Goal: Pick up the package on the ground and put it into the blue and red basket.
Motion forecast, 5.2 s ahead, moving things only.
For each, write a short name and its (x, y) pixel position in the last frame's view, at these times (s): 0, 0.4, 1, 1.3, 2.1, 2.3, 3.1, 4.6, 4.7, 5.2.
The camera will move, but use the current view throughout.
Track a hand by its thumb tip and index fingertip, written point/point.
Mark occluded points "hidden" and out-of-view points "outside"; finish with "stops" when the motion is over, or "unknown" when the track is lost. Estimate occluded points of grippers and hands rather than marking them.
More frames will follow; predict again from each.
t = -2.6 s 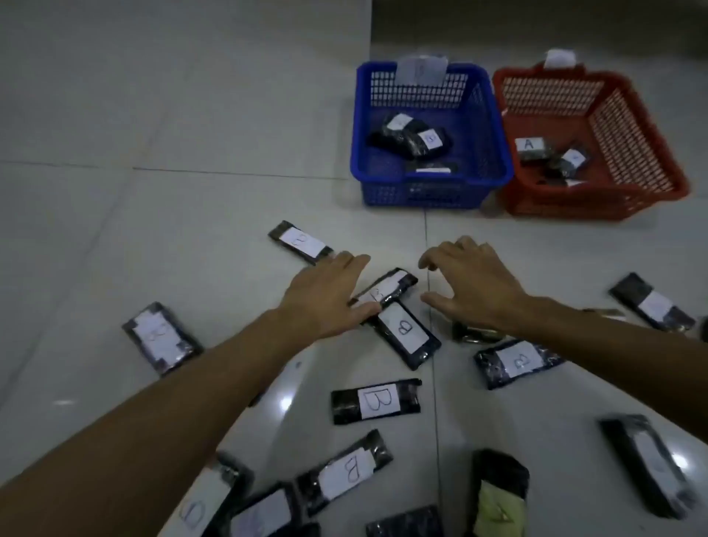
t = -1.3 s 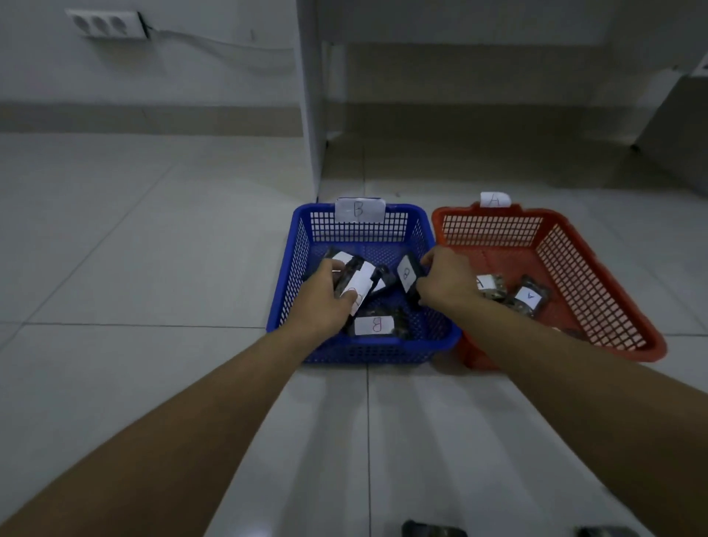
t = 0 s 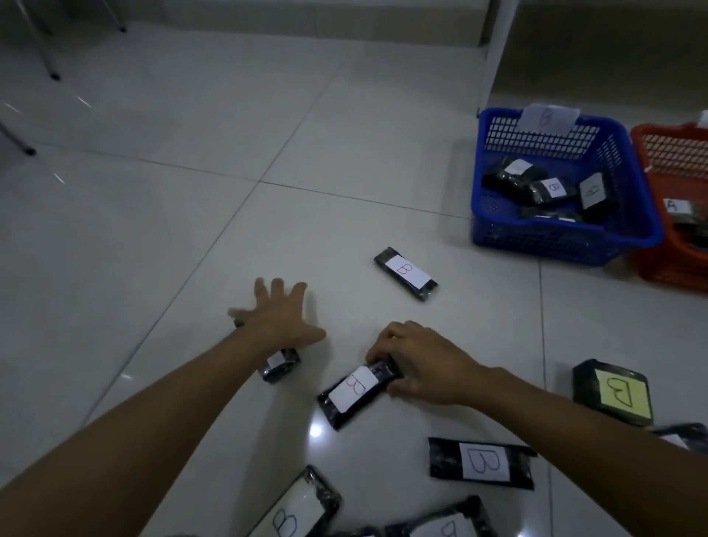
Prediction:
black package with wide white B label: (274, 359) (348, 291) (488, 193) (530, 187) (587, 174) stops
long black package with red B label: (356, 391) (430, 262) (533, 202) (536, 203) (547, 205) (547, 205) hidden hidden hidden hidden
slim black package with red B label: (406, 272) (406, 272) (406, 272) (406, 272) (474, 289) (554, 278) (525, 183) (507, 192) stops
black package with yellow B label: (614, 392) (614, 392) (614, 392) (614, 392) (614, 392) (607, 395) (605, 198) (616, 208) stops
flat black package with white B label: (482, 462) (482, 462) (482, 462) (482, 462) (482, 462) (482, 462) hidden (481, 461) (471, 458) (500, 358)
black package with cream B label: (292, 514) (292, 514) (292, 514) (292, 514) (292, 514) (292, 514) (292, 514) (292, 514) (276, 534) (379, 365)
left hand: (320, 335)/(304, 285) (372, 289)/(347, 235) (537, 165)/(504, 132) (565, 139)/(529, 141) (492, 289)/(493, 271) (564, 271)/(556, 244) (526, 164)/(522, 145) outside/(328, 447) outside/(329, 454) (389, 356)/(379, 336)
right hand: (386, 386)/(366, 356) (452, 290)/(457, 262) (541, 187)/(549, 191) (560, 186)/(562, 178) (603, 325)/(600, 301) (613, 437)/(589, 363) (611, 210)/(612, 180) (474, 485)/(467, 440) (461, 483)/(456, 439) (478, 372)/(489, 334)

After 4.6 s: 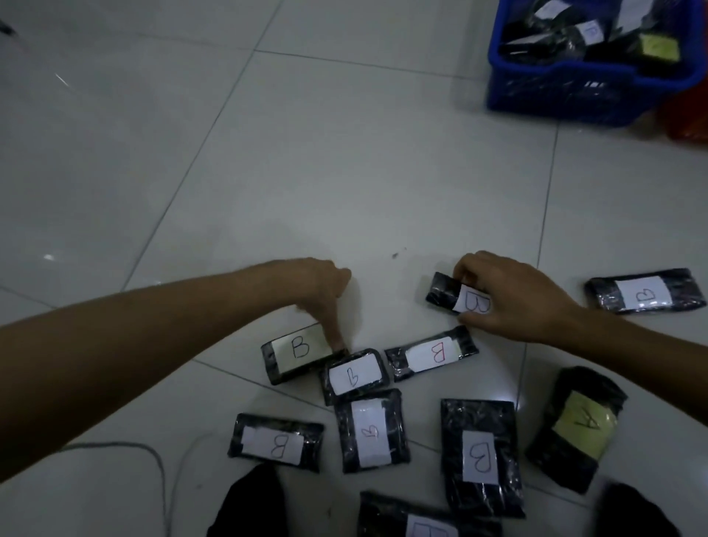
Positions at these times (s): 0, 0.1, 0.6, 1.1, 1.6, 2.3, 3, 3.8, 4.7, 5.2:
flat black package with white B label: (469, 299) (460, 296) (496, 204) outside outside outside hidden hidden outside outside
black package with cream B label: (301, 350) (295, 351) (378, 213) outside outside outside stops
glossy black package with white B label: (644, 292) (644, 292) (644, 292) (644, 292) (644, 292) (644, 292) (644, 292) (620, 397) outside (533, 25)
long glossy package with red B label: (431, 353) (431, 353) (431, 353) hidden hidden hidden hidden (531, 400) outside (629, 29)
left hand: (339, 350)/(336, 293) (320, 366)/(336, 300) (389, 206)/(380, 190) outside outside outside (602, 280)/(682, 328) (627, 359)/(687, 393) outside (559, 6)/outside
right hand: (460, 316)/(458, 283) (449, 314)/(448, 282) (472, 213)/(487, 178) outside outside outside outside (550, 365)/(560, 384) outside outside

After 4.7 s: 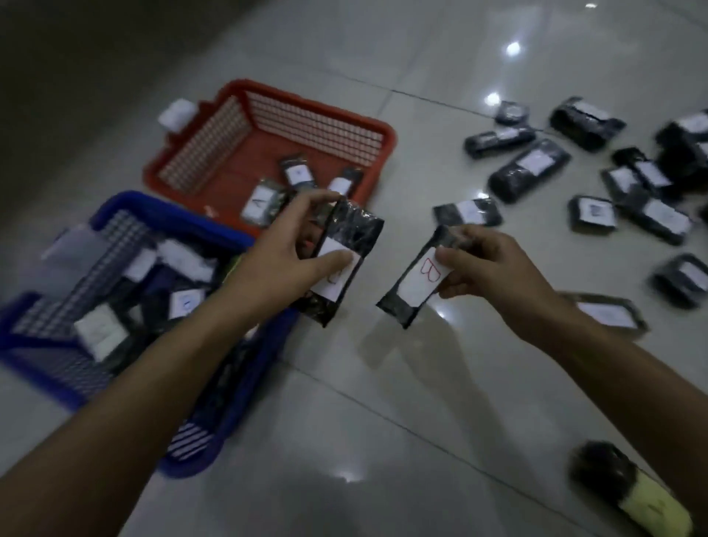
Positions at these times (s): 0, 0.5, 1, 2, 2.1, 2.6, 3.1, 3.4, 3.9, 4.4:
glossy black package with white B label: (340, 262) (133, 391) (131, 381) stops
long glossy package with red B label: (423, 277) (220, 298) (223, 303) (229, 313) stops
small square package with red B label: (486, 265) (486, 265) (486, 265) (480, 271) (470, 272) (208, 288) (182, 330) stops
olive-black package with white A label: (606, 314) hidden hidden (564, 303) (547, 292) (325, 223) (254, 173) (221, 179) (228, 180) (228, 180)
left hand: (353, 255)/(347, 201) (148, 370)/(129, 326) (271, 322)/(257, 293) (496, 297)/(485, 236) (487, 302)/(478, 238) (253, 310)/(213, 263) (207, 251)/(194, 239) (212, 252)/(205, 241) (373, 190)/(354, 169) (478, 228)/(469, 189)
right hand: (439, 254)/(436, 255) (187, 279)/(179, 257) (300, 267)/(292, 244) (575, 317)/(576, 281) (555, 309)/(558, 274) (316, 251)/(329, 211) (245, 195)/(258, 165) (238, 188)/(231, 177) (380, 136)/(377, 125) (545, 177)/(530, 145)

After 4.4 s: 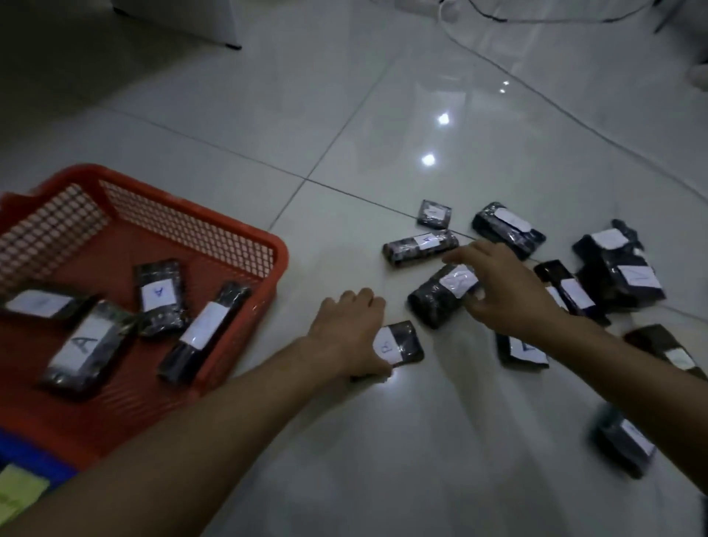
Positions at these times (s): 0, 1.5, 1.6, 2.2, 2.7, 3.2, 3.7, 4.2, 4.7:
flat black package with blue B label: (387, 347) outside outside outside hidden hidden hidden hidden hidden
long thick black package with white label: (450, 288) (87, 273) (77, 279) (115, 268) stops
slim black package with white A label: (420, 246) (420, 246) (420, 246) (420, 246) (420, 246) (429, 242) (370, 246) (165, 223) (40, 300)
tiny black package with white label: (434, 215) (434, 215) (434, 215) (434, 215) (434, 215) (434, 215) (425, 213) (286, 205) (170, 297)
left hand: (392, 367)/(382, 310) outside outside outside (192, 291)/(190, 260) (421, 262)/(411, 240) (349, 272)/(355, 239) (170, 270)/(144, 221) (91, 338)/(19, 293)
right hand: (465, 301)/(446, 263) (89, 297)/(80, 250) (72, 301)/(67, 253) outside (287, 263)/(289, 245) (471, 266)/(477, 250) (424, 228)/(424, 200) (280, 238)/(292, 203) (170, 323)/(172, 278)

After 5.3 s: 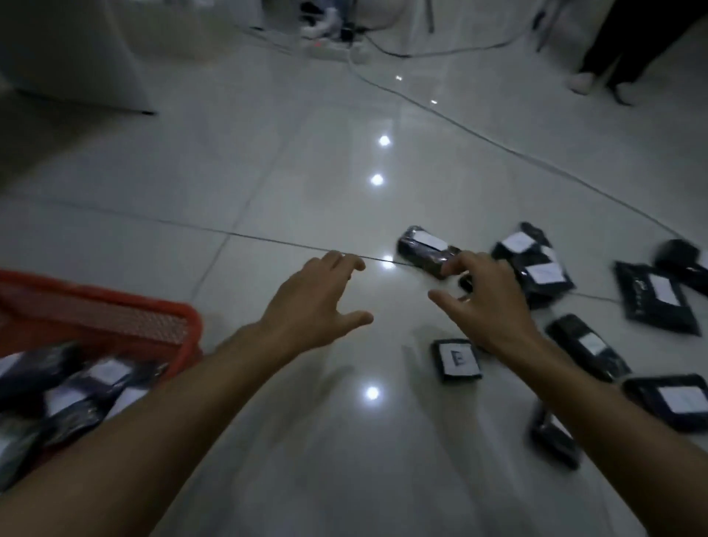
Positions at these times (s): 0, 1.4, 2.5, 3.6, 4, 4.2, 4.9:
thick black package with red A label: (428, 250) (390, 340) outside hidden hidden hidden outside
long black package with white A label: hidden (529, 388) (46, 502) hidden hidden hidden (60, 491)
small square package with black B label: (456, 360) (456, 360) hidden (472, 364) (482, 358) (484, 406) outside
small black package with blue A label: (556, 435) (556, 435) (556, 435) (556, 435) (561, 443) (560, 443) (121, 333)
left hand: (375, 316)/(364, 264) (394, 380)/(385, 318) outside (485, 396)/(473, 339) (494, 386)/(484, 334) (495, 438)/(491, 382) (0, 429)/outside
right hand: (429, 293)/(441, 277) (489, 374)/(498, 362) (68, 418)/(69, 402) (543, 410)/(556, 381) (533, 460)/(540, 388) (541, 481)/(549, 414) (130, 383)/(139, 283)

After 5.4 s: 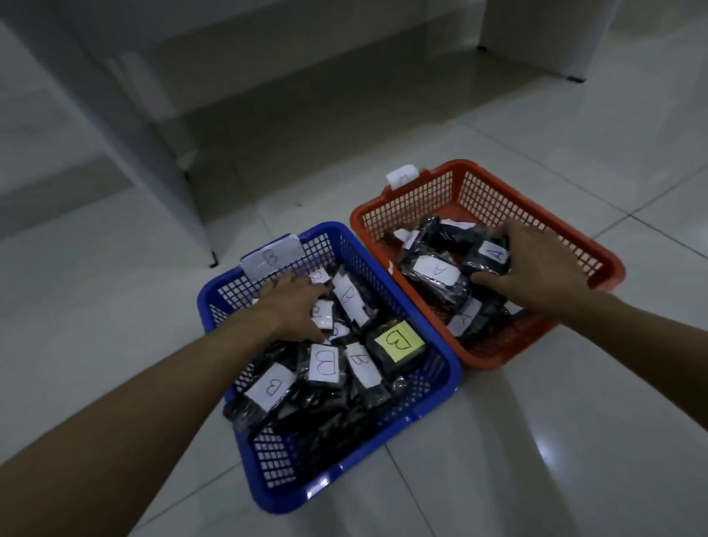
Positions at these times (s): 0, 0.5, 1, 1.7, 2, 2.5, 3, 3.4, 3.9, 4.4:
small black package with blue A label: (489, 255) (475, 264) hidden hidden hidden hidden hidden hidden hidden hidden
black roll package with yellow A label: outside outside outside outside outside outside outside (639, 270) (420, 234) (366, 242)
large flat black package with red B label: hidden hidden hidden outside outside outside outside outside (521, 289) (321, 349)
left hand: (330, 336)/(330, 286) (423, 297)/(423, 248) (679, 331)/(672, 296) outside outside outside outside (678, 295)/(694, 254) (441, 251)/(437, 209) (377, 260)/(372, 218)
right hand: (471, 279)/(494, 240) (456, 283)/(476, 256) outside unknown

